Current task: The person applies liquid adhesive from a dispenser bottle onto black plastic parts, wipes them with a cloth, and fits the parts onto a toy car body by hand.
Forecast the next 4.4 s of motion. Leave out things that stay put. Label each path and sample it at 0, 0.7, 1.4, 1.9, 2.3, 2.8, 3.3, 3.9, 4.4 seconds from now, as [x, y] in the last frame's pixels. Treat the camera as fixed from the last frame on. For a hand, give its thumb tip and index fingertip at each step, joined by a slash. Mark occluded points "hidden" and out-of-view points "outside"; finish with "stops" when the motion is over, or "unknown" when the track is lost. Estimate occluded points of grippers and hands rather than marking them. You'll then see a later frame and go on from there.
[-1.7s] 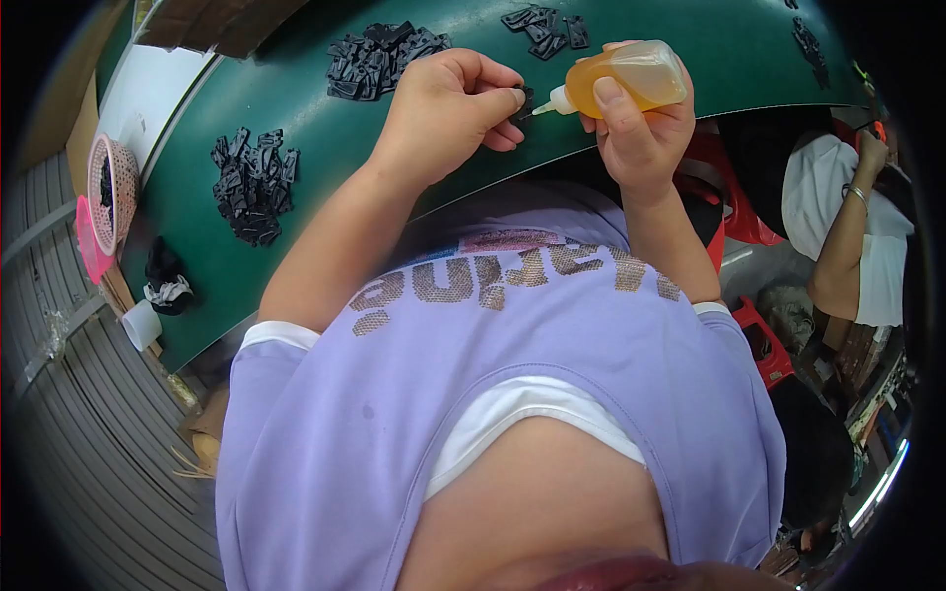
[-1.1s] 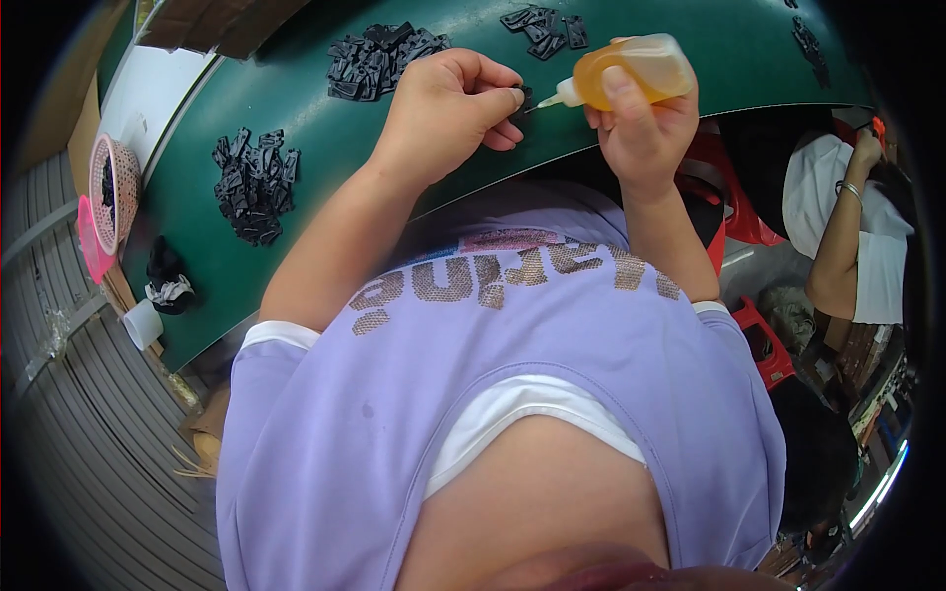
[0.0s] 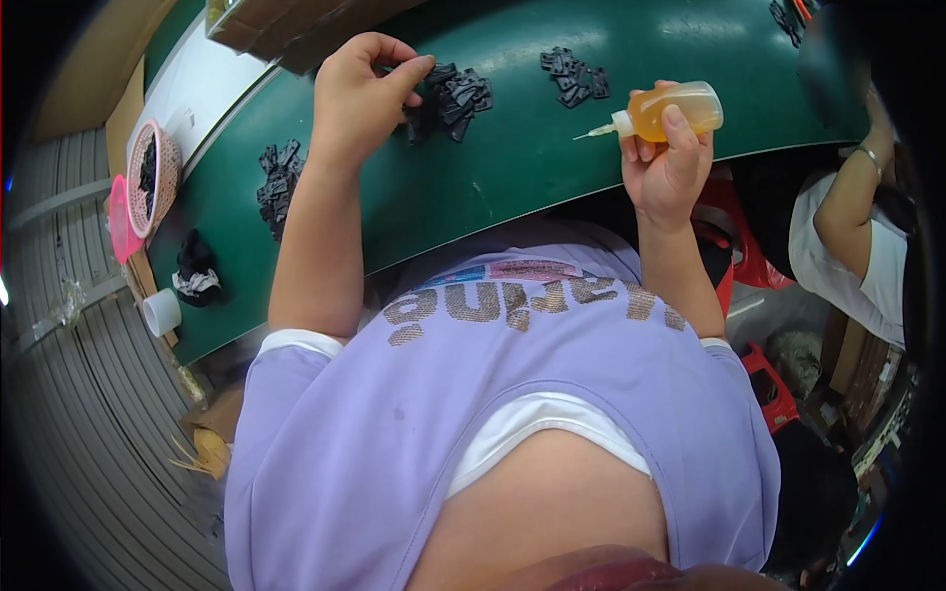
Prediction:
adhesive dispenser bottle: [671, 112] [671, 111] [655, 121] [651, 120] [663, 123] [647, 125] [640, 126] [685, 108] [670, 94]
small black plastic part: [424, 72] [552, 131] [550, 148] [550, 148] [549, 144] [553, 143] [560, 107] [567, 67] hidden
left hand: [429, 65]/[413, 63] [551, 136]/[564, 124] [551, 143]/[550, 134] [549, 144]/[551, 133] [551, 136]/[549, 128] [554, 131]/[551, 127] unknown
right hand: [674, 112]/[661, 85] [669, 110]/[664, 89] [643, 123]/[656, 101] [636, 121]/[651, 99] [657, 121]/[654, 96] [634, 133]/[640, 102] [623, 131]/[637, 102] [694, 107]/[677, 86] [691, 81]/[661, 68]

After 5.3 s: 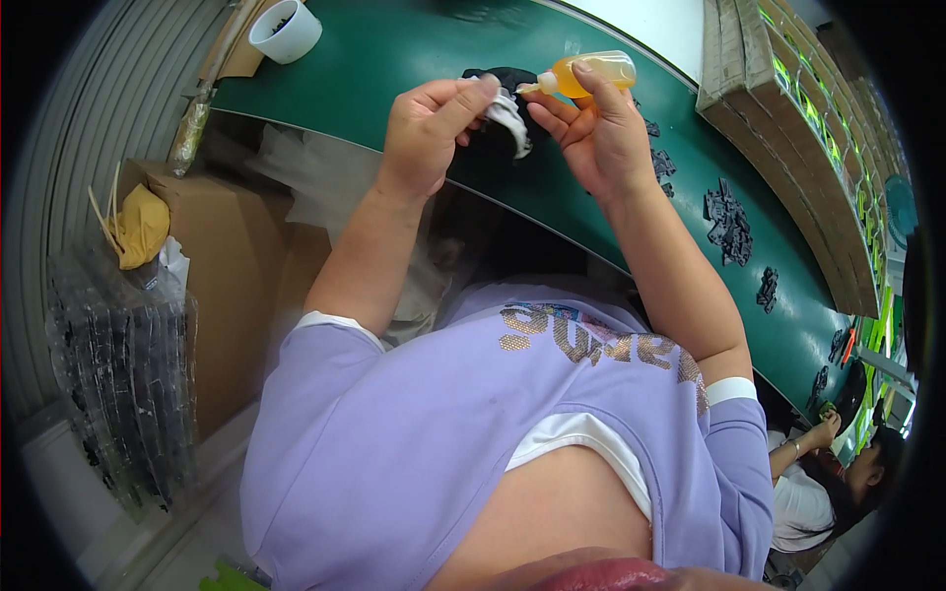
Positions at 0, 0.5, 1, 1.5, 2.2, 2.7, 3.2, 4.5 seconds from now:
adhesive dispenser bottle: [590, 74] [582, 71] [596, 73] [785, 250] [788, 355] [796, 367] [796, 367] [786, 355]
black and white cloth: [503, 106] [495, 100] [516, 82] [500, 64] [461, 74] stops
small black plastic part: hidden hidden hidden hidden hidden [717, 292] [732, 317] hidden
left hand: [488, 93]/[491, 86] [475, 87]/[467, 85] [485, 79]/[477, 76] [516, 63]/[508, 49] [642, 173]/[634, 159] [726, 282]/[726, 272] [732, 314]/[735, 305] unknown
right hand: [584, 68]/[579, 64] [574, 61]/[576, 61] [587, 61]/[579, 59] [780, 247]/[767, 222] [778, 346]/[775, 327] [786, 360]/[785, 340] [780, 356]/[788, 347] [765, 339]/[778, 339]

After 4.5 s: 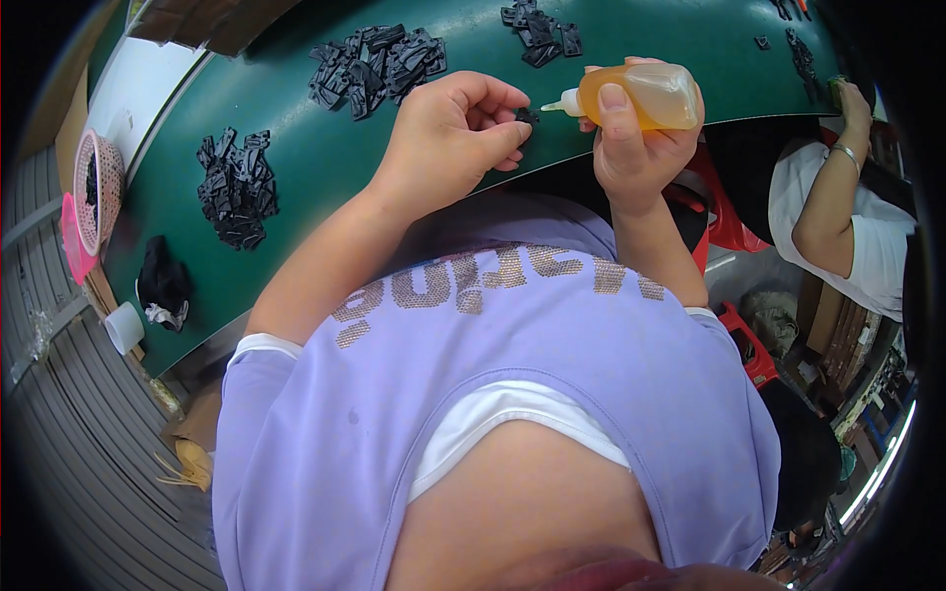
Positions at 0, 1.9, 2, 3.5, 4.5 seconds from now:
adhesive dispenser bottle: [636, 98] [703, 24] [699, 19] outside outside
small black plastic part: [763, 43] [763, 43] [763, 43] [756, 58] [565, 94]
pile of black plastic parts: [374, 68] [363, 61] [364, 56] [325, 47] [325, 47]
right hand: [600, 95]/[635, 68] [714, 24]/outside [707, 15]/outside [746, 40]/[755, 52] [584, 62]/[582, 41]

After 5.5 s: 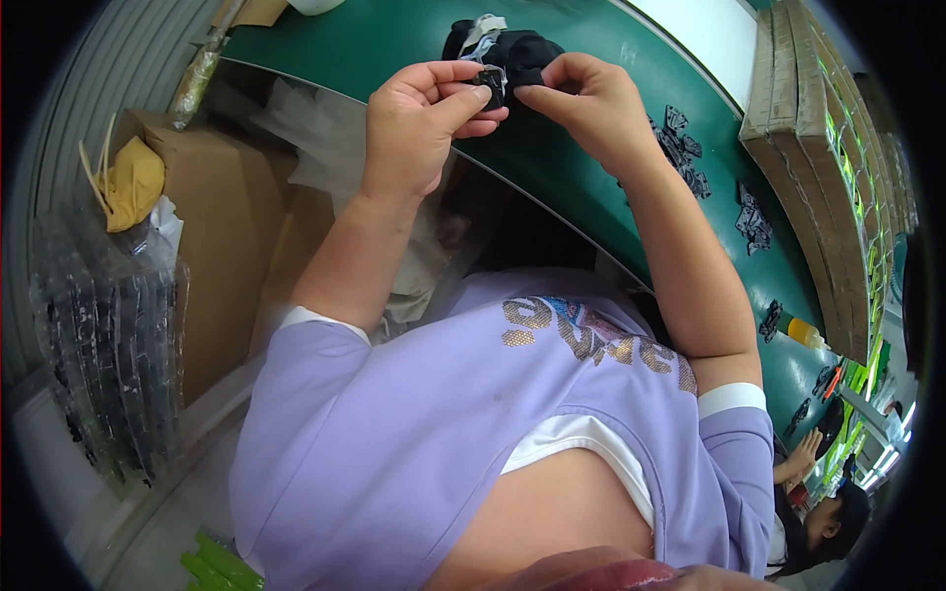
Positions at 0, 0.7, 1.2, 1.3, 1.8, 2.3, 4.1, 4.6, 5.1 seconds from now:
black and white cloth: [510, 55] [505, 55] [508, 54] [508, 55] [514, 54] [521, 59] [540, 65] stops
small black plastic part: [491, 87] [500, 100] [504, 96] [501, 95] [503, 97] [507, 102] [512, 115] stops
left hand: [480, 87]/[479, 70] [497, 99]/[492, 87] [501, 101]/[495, 86] [501, 99]/[495, 85] [503, 99]/[496, 85] [504, 98]/[500, 85] [511, 104]/[509, 93] stops
right hand: [530, 95]/[540, 88] [526, 98]/[527, 89] [517, 97]/[524, 94] [520, 98]/[526, 95] [530, 97]/[532, 89] [548, 96]/[548, 87] [528, 115]/[532, 106] [531, 113]/[534, 105] [549, 95]/[553, 89]

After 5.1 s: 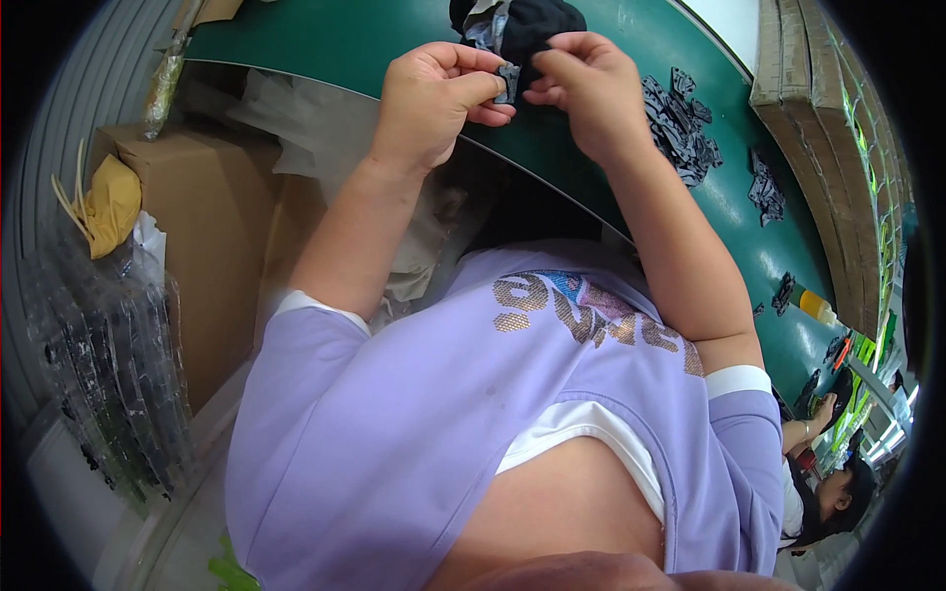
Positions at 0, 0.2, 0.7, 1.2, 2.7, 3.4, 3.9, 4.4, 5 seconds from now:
black and white cloth: [520, 27] [536, 29] [531, 26] [529, 26] [526, 30] [535, 28] [540, 37] [539, 30] [526, 24]
right hand: [539, 59]/[543, 52] [568, 53]/[563, 48] [521, 75]/[527, 67] [526, 82]/[532, 71] [519, 88]/[526, 77] [521, 83]/[524, 71] [522, 89]/[521, 77] [538, 75]/[537, 64] [536, 68]/[539, 52]

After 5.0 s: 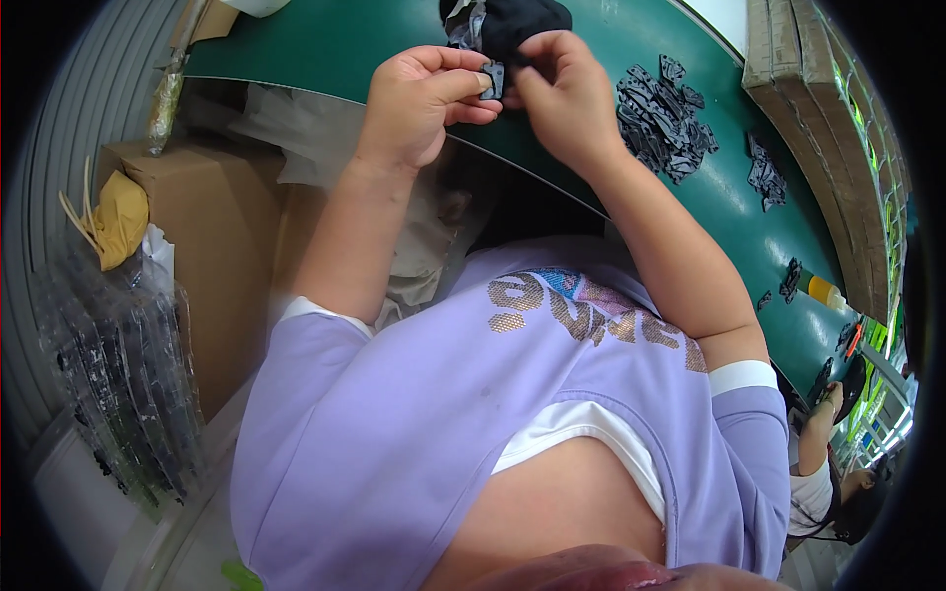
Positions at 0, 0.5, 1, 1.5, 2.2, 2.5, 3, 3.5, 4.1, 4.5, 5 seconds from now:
adhesive dispenser bottle: [825, 293] [825, 293] [825, 293] [825, 293] [825, 293] [825, 293] [825, 293] [825, 293] [821, 337] [808, 380] [815, 355]
small black plastic part: [492, 80] [494, 92] [510, 92] [283, 24] outside outside hidden hidden hidden hidden hidden
small black plastic part: hidden hidden hidden hidden hidden hidden hidden hidden hidden [718, 138] [757, 280]
left hand: [479, 76]/[481, 62] [481, 89]/[484, 66] [496, 84]/[499, 64] [279, 24]/[274, 17] outside outside outside outside [688, 127]/[690, 102] [721, 140]/[721, 125] [760, 283]/[761, 269]
right hand: [524, 66]/[526, 51] [536, 109]/[524, 97] [549, 103]/[538, 97] [688, 199]/[678, 186] [712, 239]/[704, 231] [715, 249]/[706, 238] [707, 284]/[696, 290] [807, 294]/[822, 308] [822, 332]/[824, 320] [805, 387]/[809, 366] [810, 368]/[815, 339]

